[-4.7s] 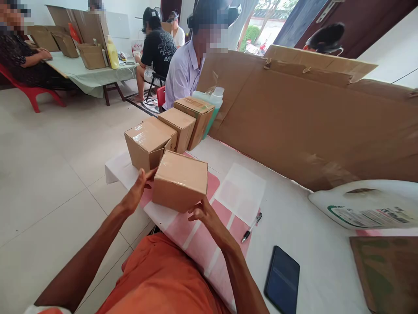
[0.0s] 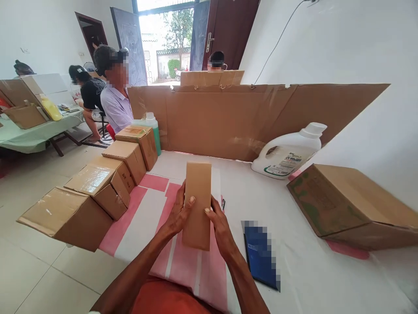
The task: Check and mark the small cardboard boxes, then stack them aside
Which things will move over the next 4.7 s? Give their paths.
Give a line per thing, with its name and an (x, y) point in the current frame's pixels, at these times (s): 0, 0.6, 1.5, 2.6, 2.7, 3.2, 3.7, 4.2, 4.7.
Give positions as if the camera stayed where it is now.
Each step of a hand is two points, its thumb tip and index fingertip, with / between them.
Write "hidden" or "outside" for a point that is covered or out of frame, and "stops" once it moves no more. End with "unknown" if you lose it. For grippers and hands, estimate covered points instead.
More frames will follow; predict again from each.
long narrow cardboard box: (197, 205) (171, 201) (165, 210) (183, 200) (180, 201) (174, 210) (180, 212) (199, 260) (201, 273)
left hand: (193, 196)/(190, 182) (149, 194)/(162, 189) unknown

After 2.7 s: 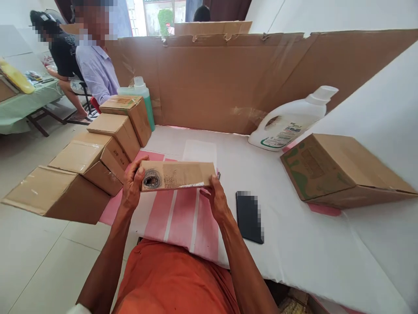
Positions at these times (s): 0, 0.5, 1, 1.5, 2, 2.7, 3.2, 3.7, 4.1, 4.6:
long narrow cardboard box: (178, 175) (172, 184) (177, 186) (195, 228) (196, 239) stops
black and clear pen: (219, 174) (219, 174) (219, 174) (219, 174) (219, 174) (219, 174) (220, 187) (260, 194) (243, 211) (241, 210)
left hand: (140, 167)/(148, 159) (155, 139)/(165, 145) (168, 150)/(159, 134) (188, 174)/(196, 166) (197, 187)/(202, 178) (191, 187)/(194, 178) (201, 205)/(195, 175) (203, 206)/(198, 180) (201, 206)/(195, 181) (199, 205)/(194, 180)
right hand: (213, 175)/(202, 173) (193, 205)/(196, 200) (184, 174)/(180, 176) (202, 182)/(202, 175) (200, 187)/(207, 179) (203, 191)/(206, 181) (216, 187)/(223, 196) (241, 184)/(237, 185) (214, 196)/(211, 200) (215, 196)/(212, 203)

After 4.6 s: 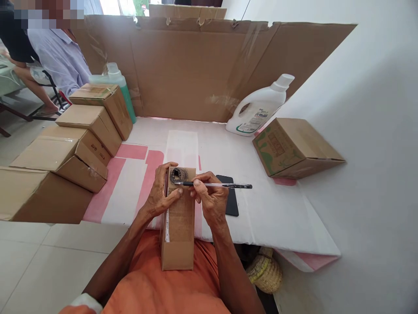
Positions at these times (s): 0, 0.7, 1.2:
black and clear pen: (214, 185) (225, 180) (205, 164)
right hand: (194, 178)/(192, 185) (202, 169)/(201, 176) (203, 169)/(202, 174)

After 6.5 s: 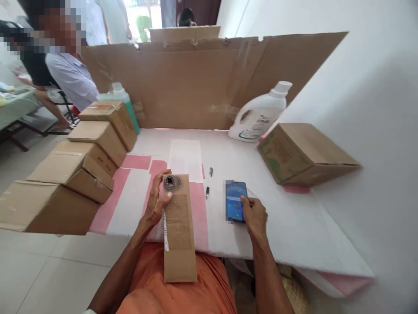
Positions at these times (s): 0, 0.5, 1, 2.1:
long narrow cardboard box: (179, 229) (175, 221) (163, 184) (128, 160)
dark smartphone: (236, 201) (227, 201) stops
left hand: (170, 192)/(168, 172) (152, 185)/(157, 170) (133, 183)/(137, 180) (131, 200)/(104, 179)
right hand: (241, 193)/(240, 199) (197, 234)/(194, 212) (186, 195)/(170, 186) (124, 198)/(136, 182)

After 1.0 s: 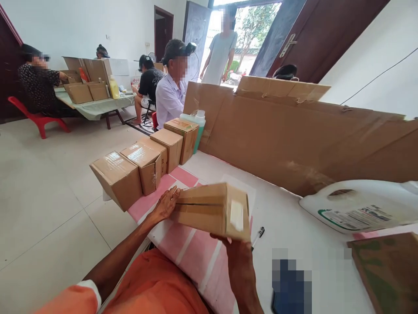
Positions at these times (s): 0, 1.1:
long narrow cardboard box: (209, 210) (192, 172)
left hand: (181, 192)/(181, 190) (180, 207)/(165, 176)
right hand: (239, 238)/(218, 217) (178, 202)/(187, 193)

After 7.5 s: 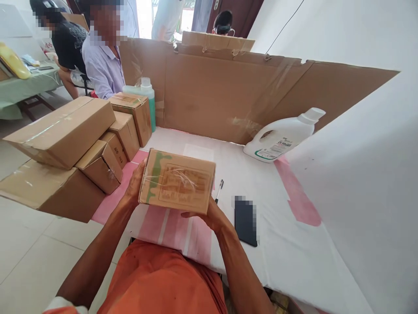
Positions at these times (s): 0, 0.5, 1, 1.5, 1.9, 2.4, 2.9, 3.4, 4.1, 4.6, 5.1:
green-printed coconut cardboard box: (178, 182) (175, 158) (179, 176) (184, 225) (179, 227) (193, 226) (195, 221) (196, 220) (204, 222) stops
black and clear pen: (219, 189) (219, 189) (219, 189) (219, 189) (219, 189) (219, 189) (219, 189) (219, 189) (219, 189) (219, 189) (263, 198)
left hand: (147, 159)/(158, 162) (136, 158)/(157, 160) (154, 174)/(157, 176) (165, 200)/(162, 205) (176, 178)/(176, 180) (172, 193)/(172, 170) (175, 197)/(177, 171) (175, 193)/(176, 173) (190, 192)/(187, 173) (181, 199)/(184, 178) (190, 215)/(179, 175)
right hand: (194, 187)/(180, 184) (204, 166)/(186, 164) (197, 172)/(201, 184) (209, 213)/(212, 228) (189, 172)/(192, 183) (201, 196)/(210, 190) (187, 187)/(199, 182) (184, 189)/(194, 183) (259, 212)/(261, 197) (233, 199)/(231, 201) unknown

